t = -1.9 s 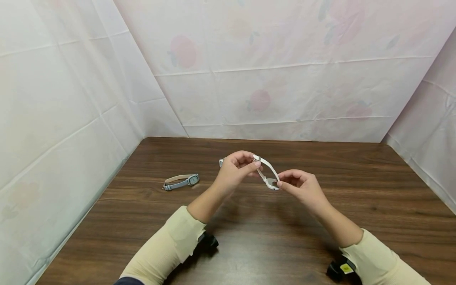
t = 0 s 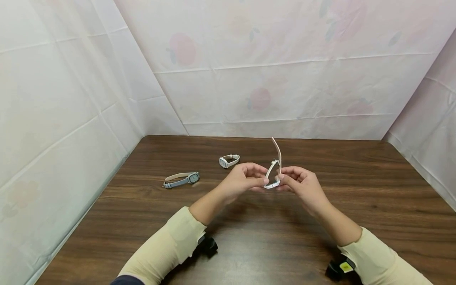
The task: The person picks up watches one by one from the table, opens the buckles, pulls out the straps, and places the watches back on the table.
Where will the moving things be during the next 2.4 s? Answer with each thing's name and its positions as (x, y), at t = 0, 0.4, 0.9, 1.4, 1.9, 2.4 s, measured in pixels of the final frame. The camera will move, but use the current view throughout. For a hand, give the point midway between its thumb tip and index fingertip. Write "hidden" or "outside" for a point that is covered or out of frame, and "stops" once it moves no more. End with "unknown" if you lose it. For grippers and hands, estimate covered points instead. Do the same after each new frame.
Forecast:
white wristwatch: (273, 181) (271, 180) (271, 178) (274, 179) (273, 177) (283, 172)
right hand: (272, 175) (276, 169) (270, 176) (271, 178) (272, 182) (281, 175)

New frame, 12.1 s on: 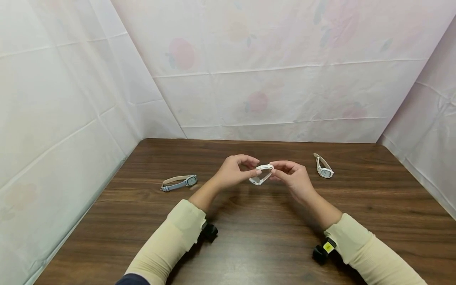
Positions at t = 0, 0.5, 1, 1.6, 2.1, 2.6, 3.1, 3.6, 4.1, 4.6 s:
white wristwatch: (261, 175) (260, 178) (261, 180) (262, 180) (265, 179) (266, 178) (266, 179) stops
left hand: (254, 168) (255, 176) (255, 180) (256, 181) (255, 181) (253, 181) (253, 182) (256, 182) stops
right hand: (264, 168) (262, 173) (263, 177) (264, 178) (266, 177) (269, 177) (271, 178) stops

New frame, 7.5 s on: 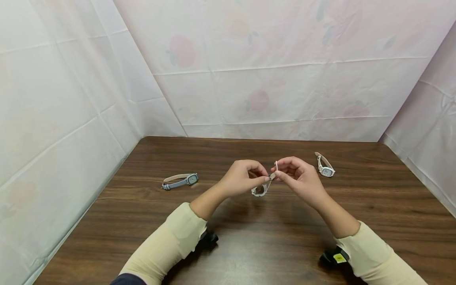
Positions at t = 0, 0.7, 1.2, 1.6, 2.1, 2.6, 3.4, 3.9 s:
white wristwatch: (262, 187) (262, 192) (261, 191) (261, 190) (267, 183) (268, 178) (267, 175) (267, 173)
left hand: (262, 180) (261, 184) (259, 183) (260, 180) (254, 183) (254, 185) (255, 182) (258, 181)
right hand: (270, 171) (267, 173) (268, 172) (269, 171) (276, 166) (278, 161) (269, 174) (269, 173)

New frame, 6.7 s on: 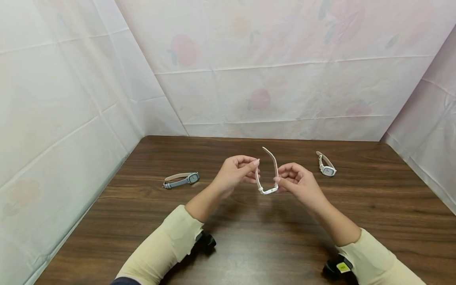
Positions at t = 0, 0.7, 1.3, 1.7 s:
white wristwatch: (269, 184) (269, 180) (268, 175) (260, 169)
left hand: (253, 163) (259, 173) (258, 181) (249, 174)

